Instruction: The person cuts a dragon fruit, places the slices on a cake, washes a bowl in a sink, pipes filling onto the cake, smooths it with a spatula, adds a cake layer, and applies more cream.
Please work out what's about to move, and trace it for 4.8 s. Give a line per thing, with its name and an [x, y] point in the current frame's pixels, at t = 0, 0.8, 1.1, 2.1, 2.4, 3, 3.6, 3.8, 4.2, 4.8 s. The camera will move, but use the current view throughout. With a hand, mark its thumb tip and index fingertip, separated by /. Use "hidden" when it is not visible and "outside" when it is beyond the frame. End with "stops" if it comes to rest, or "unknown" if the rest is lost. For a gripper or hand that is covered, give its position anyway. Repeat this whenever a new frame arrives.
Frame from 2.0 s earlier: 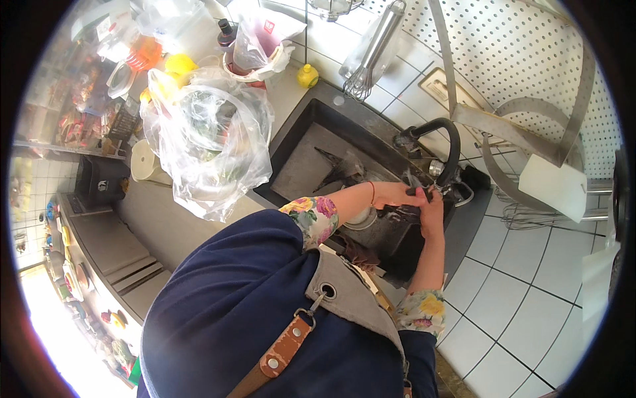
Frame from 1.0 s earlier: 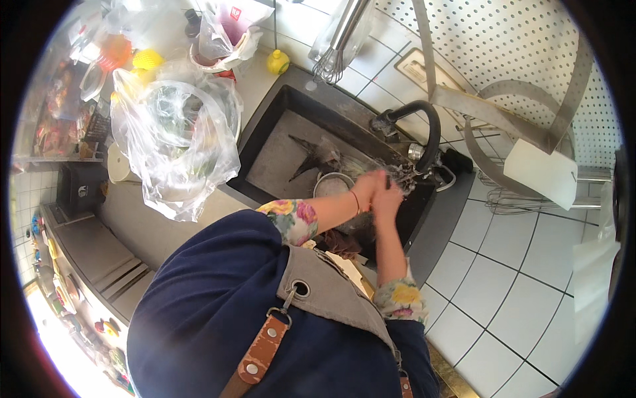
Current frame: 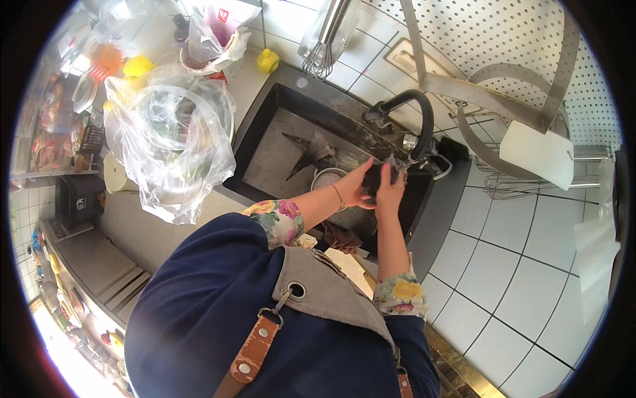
dark cleaning cloth: [375, 179] [379, 173] [375, 188] [376, 182] [379, 179] [376, 179] [334, 180] [334, 183] [359, 209] [366, 186]
left hand: [372, 161]/[378, 173] [379, 176]/[368, 173] [367, 199]/[358, 196] [373, 164]/[374, 169] [372, 160]/[383, 171] [372, 162]/[378, 172] [342, 178]/[344, 179] [343, 183]/[345, 185] [361, 220]/[362, 220] [355, 190]/[365, 174]
right hand: [385, 164]/[387, 164] [389, 166]/[399, 164] [379, 174]/[390, 173] [388, 169]/[377, 170] [373, 172]/[379, 174] [381, 171]/[382, 173] [404, 118]/[404, 121] [402, 128]/[402, 126] [358, 220]/[360, 204] [359, 192]/[369, 184]

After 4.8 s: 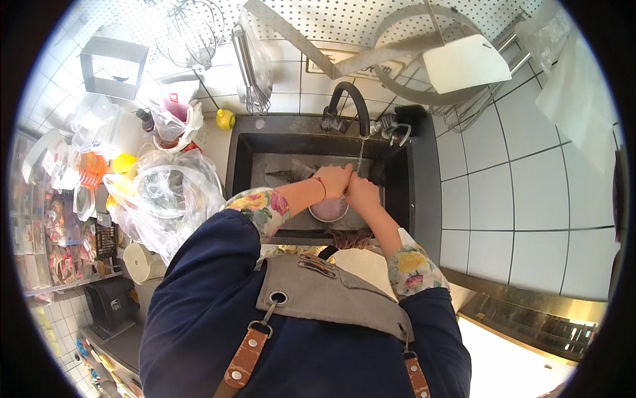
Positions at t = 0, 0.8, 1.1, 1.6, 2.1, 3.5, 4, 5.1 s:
dark cleaning cloth: [351, 183] [344, 180] [308, 195] [229, 284] [139, 352] outside outside outside
left hand: [343, 191]/[345, 174] [336, 170]/[338, 161] [315, 211]/[290, 194] [223, 274]/[231, 272] [130, 357]/[128, 346] outside outside outside/[250, 397]
right hand: [347, 191]/[353, 181] [341, 191]/[341, 187] [384, 197]/[366, 178] [248, 278]/[231, 263] [132, 342]/[131, 336] [181, 396]/[187, 397] outside outside

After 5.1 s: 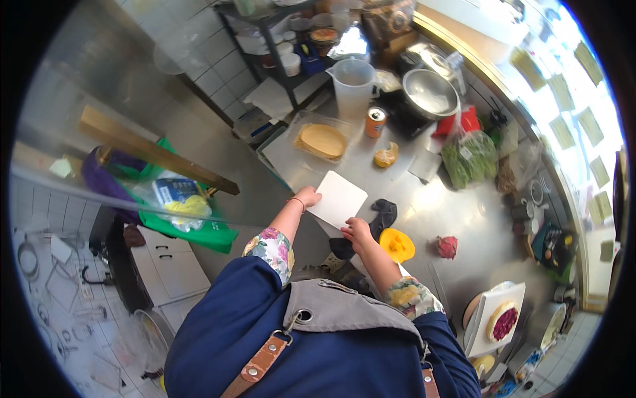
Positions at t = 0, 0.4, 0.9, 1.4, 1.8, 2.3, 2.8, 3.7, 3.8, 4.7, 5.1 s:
small white square board: [337, 200] [310, 169] [299, 74] [330, 95] hidden hidden hidden hidden hidden hidden hidden
piping bag of cream: hidden hidden hidden hidden hidden [505, 349] [505, 349] [508, 317] [518, 326] [537, 358] [536, 338]
left hand: [321, 195]/[315, 197] [302, 170]/[295, 168] [298, 91]/[296, 91] [323, 107]/[324, 108] [325, 102]/[322, 97] [377, 173]/[385, 172] [421, 358]/[428, 349] [451, 330]/[450, 321] [450, 328]/[450, 320] [461, 315]/[457, 307] [460, 321]/[457, 308]
right hand: [347, 221]/[348, 218] [336, 210]/[331, 203] [345, 202]/[343, 197] [354, 220]/[354, 216] [356, 234]/[356, 229] [360, 317]/[358, 317] [435, 390]/[439, 388] [501, 325]/[502, 322] [514, 333]/[515, 330] [537, 335]/[524, 338] [540, 311]/[525, 318]

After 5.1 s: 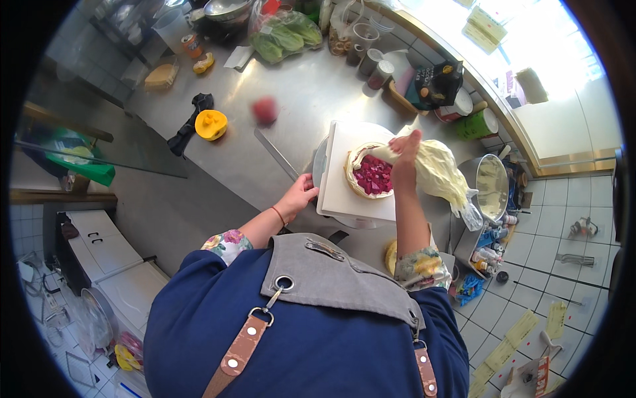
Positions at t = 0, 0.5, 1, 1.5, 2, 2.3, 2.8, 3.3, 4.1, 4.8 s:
piping bag of cream: [435, 169] [450, 184] [452, 204] [459, 170] [447, 204] [424, 190] [427, 196] stops
black-handled metal spatula: [412, 264] [412, 264] [412, 264] [412, 264] [412, 264] [412, 264] [412, 263] [444, 261] [415, 268] [427, 251]
round cake turntable: [356, 220] [356, 220] [345, 215] [333, 205] [351, 222] stops
left hand: [320, 187]/[317, 176] [317, 186]/[316, 176] [305, 162]/[308, 157] [297, 178]/[313, 186] [308, 184]/[311, 182] [305, 184]/[307, 183] [299, 180]/[303, 180] [306, 183]/[306, 184] [327, 249]/[339, 237] [303, 244]/[309, 238]
right hand: [418, 132]/[399, 149] [427, 145]/[411, 163] [430, 168]/[415, 188] [433, 135]/[424, 152] [415, 197]/[426, 194] [416, 211]/[426, 210] [421, 276]/[426, 265] [444, 287]/[447, 270] [404, 262]/[416, 247] [404, 253]/[414, 241]

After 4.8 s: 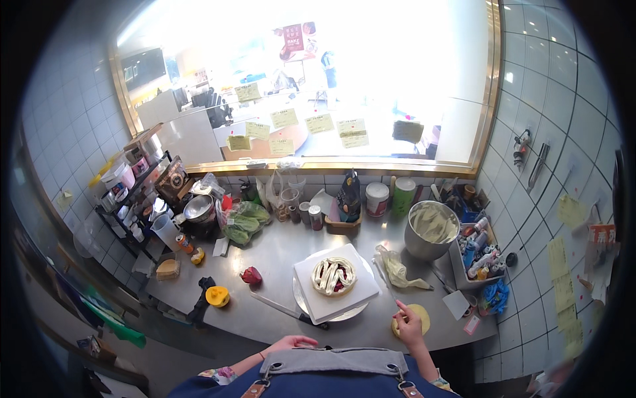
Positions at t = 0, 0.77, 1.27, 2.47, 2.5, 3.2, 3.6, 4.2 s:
black-handled metal spatula: [393, 295] [388, 298] [381, 290] [356, 288] [355, 287] [355, 291] [355, 299] [371, 293]
round cake turntable: [341, 314] [341, 314] [341, 314] [335, 316] [337, 315] [332, 314] [346, 313] [297, 294]
left hand: [309, 346]/[314, 343] [316, 348]/[323, 349] [298, 317]/[305, 311] [317, 320]/[320, 305] [320, 322]/[323, 307] [302, 314]/[305, 304] [322, 329]/[327, 317] [346, 330]/[353, 317]
right hand: [396, 315]/[397, 302] [394, 320]/[395, 308] [389, 309]/[390, 296] [369, 302]/[369, 295] [368, 303]/[368, 296] [368, 304]/[366, 295] [365, 311]/[365, 302] [379, 307]/[379, 297]

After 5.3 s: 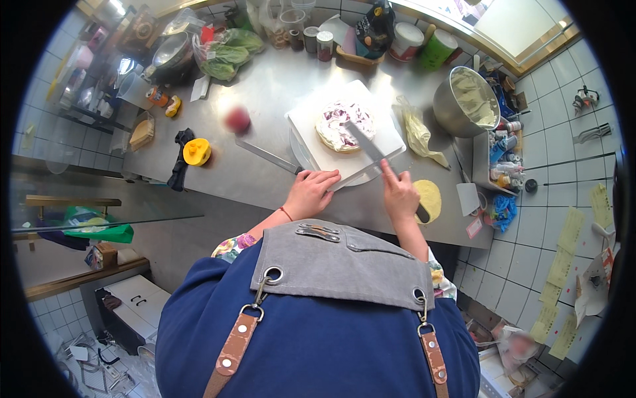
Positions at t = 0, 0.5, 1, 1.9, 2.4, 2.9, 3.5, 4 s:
black-handled metal spatula: [374, 152] [370, 158] [381, 158] [380, 151] [367, 135] [377, 159] [431, 190] [436, 227]
round yellow sponge layer: [426, 200] [426, 200] [426, 200] [426, 200] [426, 200] [426, 200] [426, 200] [476, 197]
left hand: [331, 194]/[339, 179] [331, 195]/[341, 178] [325, 194]/[335, 176] [328, 196]/[338, 176] [328, 197]/[338, 177] [323, 196]/[333, 177] [358, 220]/[366, 216] [408, 204]/[398, 190]
right hand: [385, 178]/[383, 161] [390, 172]/[378, 159] [398, 177]/[396, 164] [387, 170]/[388, 160] [380, 153]/[378, 140] [384, 176]/[385, 164] [431, 211]/[436, 201] [431, 248]/[435, 241]

